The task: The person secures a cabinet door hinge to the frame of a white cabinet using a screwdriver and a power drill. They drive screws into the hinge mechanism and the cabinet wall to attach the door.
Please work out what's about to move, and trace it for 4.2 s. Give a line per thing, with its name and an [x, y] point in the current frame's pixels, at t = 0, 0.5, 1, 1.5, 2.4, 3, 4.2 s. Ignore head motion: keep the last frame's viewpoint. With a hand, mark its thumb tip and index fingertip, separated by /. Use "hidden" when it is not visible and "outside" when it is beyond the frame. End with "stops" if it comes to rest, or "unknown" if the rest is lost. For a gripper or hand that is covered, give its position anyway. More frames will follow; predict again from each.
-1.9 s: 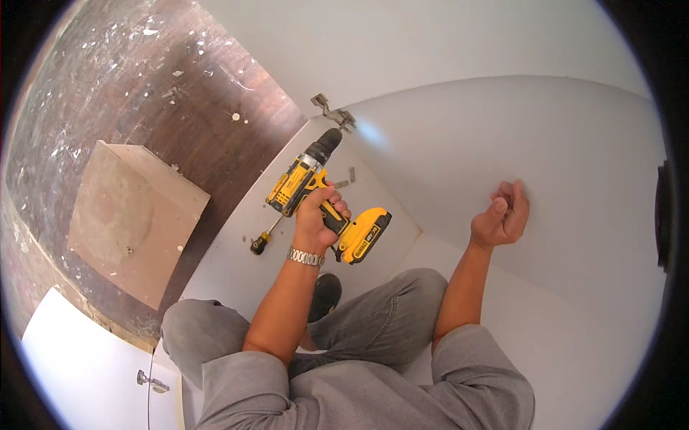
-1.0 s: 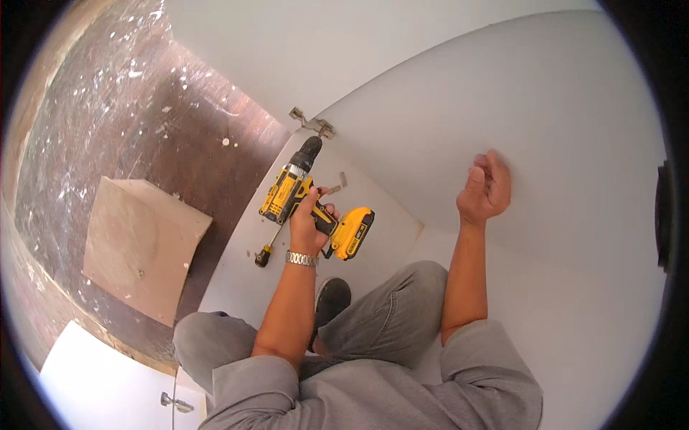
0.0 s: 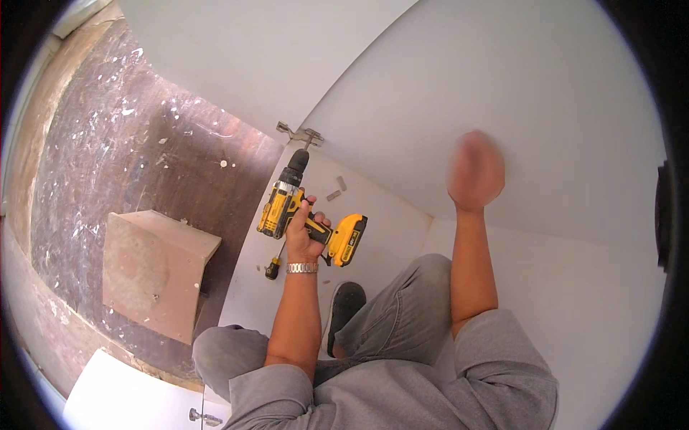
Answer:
yellow and black cordless drill: [286, 204] [283, 201] [282, 201] [288, 202] [289, 202] [297, 201] [113, 358]
left hand: [305, 203]/[302, 191] [291, 201]/[302, 204] [302, 203]/[307, 199] [308, 202]/[311, 197] [308, 204]/[312, 198] [311, 198]/[314, 195] [144, 362]/[137, 354]
right hand: [461, 150]/[473, 134] [457, 146]/[470, 133] [456, 146]/[469, 134] [456, 146]/[469, 133] [467, 164]/[477, 138] [462, 149]/[465, 132] [158, 297]/[155, 285]

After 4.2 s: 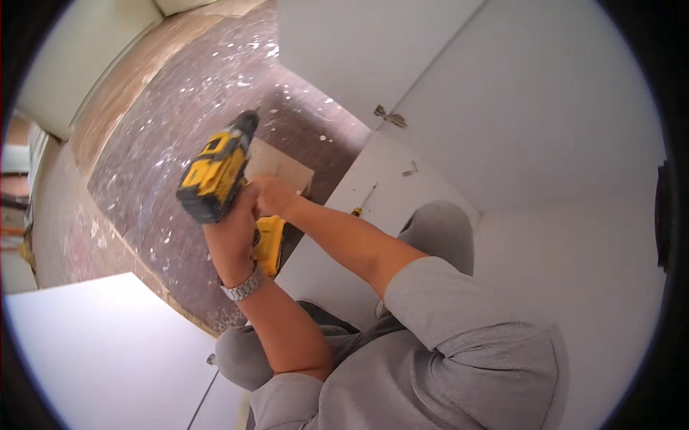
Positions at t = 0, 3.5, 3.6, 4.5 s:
yellow and black cordless drill: [224, 177] [362, 181] [358, 178] outside
left hand: [258, 187]/[250, 184] [381, 176]/[386, 170] [375, 177]/[380, 171] unknown
right hand: [253, 201]/[254, 192] [506, 66]/[518, 54] [498, 66]/[507, 55] outside

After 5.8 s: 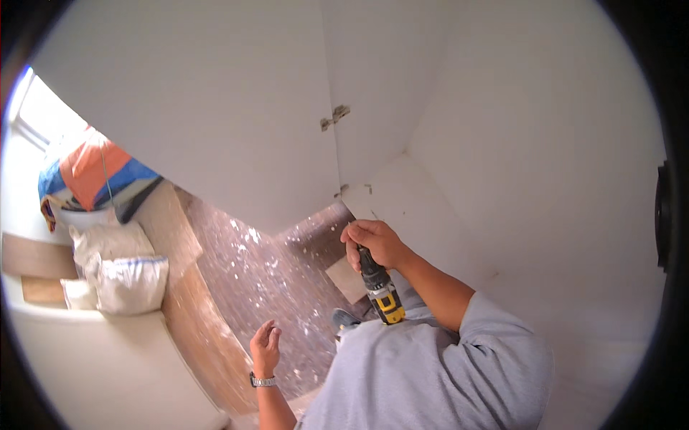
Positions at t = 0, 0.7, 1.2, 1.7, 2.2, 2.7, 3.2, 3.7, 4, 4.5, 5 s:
yellow and black cordless drill: [382, 296] [427, 310] [402, 356] [366, 359] [338, 367] [328, 362] [331, 362] [323, 362] [320, 362] stops
small wooden stool: [347, 279] [347, 279] [347, 279] [347, 279] [347, 279] [347, 279] [347, 279] [358, 295] [362, 297] [278, 304] [258, 308]
left hand: [276, 333]/[272, 324] [333, 297]/[336, 286] [255, 295]/[258, 294] [301, 309]/[297, 311] [357, 287]/[359, 282] [364, 295]/[366, 294] [367, 258]/[360, 250] [346, 289]/[340, 284] [338, 292]/[333, 291] [258, 318]/[257, 319] [269, 341]/[267, 339]
right hand: [350, 232]/[346, 245] [453, 241]/[437, 247] [463, 319]/[452, 316] [414, 332]/[405, 331] [369, 346]/[362, 345] [352, 340]/[346, 339] [351, 338]/[345, 338] [342, 337]/[336, 337] [338, 336]/[331, 337] [336, 337]/[330, 338] [332, 330]/[326, 332]

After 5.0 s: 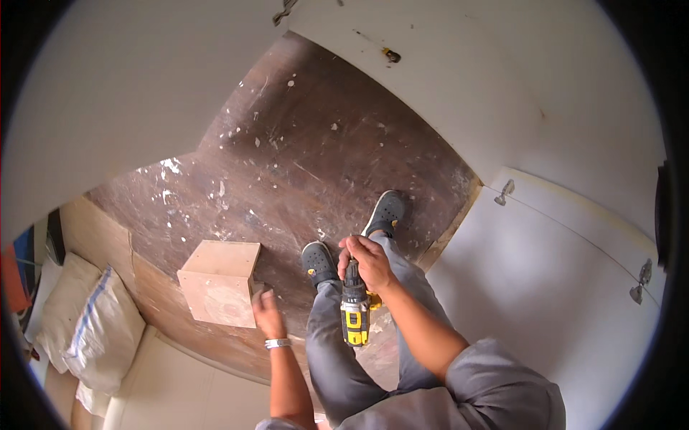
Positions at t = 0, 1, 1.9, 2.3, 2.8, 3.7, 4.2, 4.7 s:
yellow and black cordless drill: [355, 312] [412, 114] [351, 61] [363, 55] [356, 58] [334, 63] [335, 63] [332, 55]
left hand: [270, 299]/[267, 296] [385, 56]/[379, 85] [294, 6]/[306, 10] outside [296, 11]/[292, 11] [277, 30]/[277, 32] [277, 29]/[278, 31] [267, 20]/[273, 20]
right hand: [355, 238]/[345, 245] [381, 123]/[400, 88] [339, 63]/[337, 59] [349, 57]/[347, 51] [350, 62]/[347, 58] [327, 68]/[321, 66] [327, 67]/[322, 64] [328, 62]/[319, 59]

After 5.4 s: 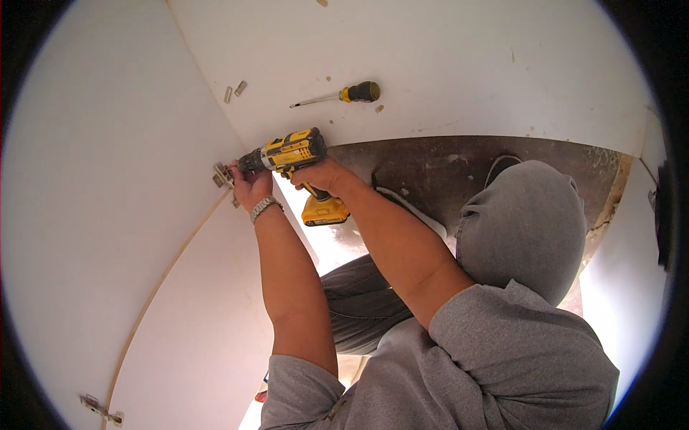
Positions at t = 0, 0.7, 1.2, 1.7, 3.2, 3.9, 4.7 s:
yellow and black cordless drill: [293, 157] [294, 157] [297, 155] [297, 151] [296, 147] stops
left hand: [233, 166]/[233, 161] [231, 170]/[236, 161] [231, 179]/[240, 177] [232, 179]/[244, 176] [236, 180]/[249, 177] [239, 179]/[251, 175] [239, 175]/[251, 171]
right hand: [294, 181]/[287, 172] [295, 184]/[286, 175] [297, 181]/[287, 171] [297, 179]/[287, 168] [301, 175]/[294, 168] [299, 171]/[293, 163] [288, 164]/[287, 151]

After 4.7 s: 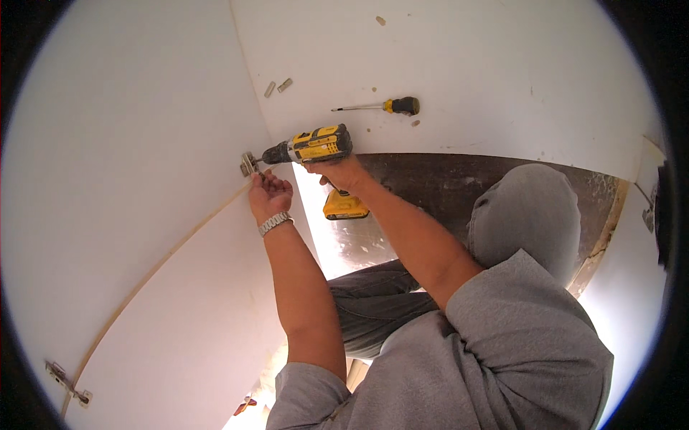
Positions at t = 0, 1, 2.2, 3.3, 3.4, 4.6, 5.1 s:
yellow and black cordless drill: [319, 149] [318, 153] [318, 154] outside outside outside outside
yellow and black screwdriver: [388, 105] [388, 105] [388, 105] [388, 105] [388, 105] [335, 140] [296, 164]
left hand: [253, 174]/[265, 172] [252, 176]/[265, 173] [255, 175]/[269, 173] [259, 177]/[268, 179] [262, 176]/[271, 178] [263, 301]/[265, 284] [269, 352]/[275, 342]
right hand: [305, 166]/[304, 155] [304, 177]/[307, 169] [310, 176]/[310, 167] outside outside [343, 148]/[350, 146] [298, 160]/[309, 163]

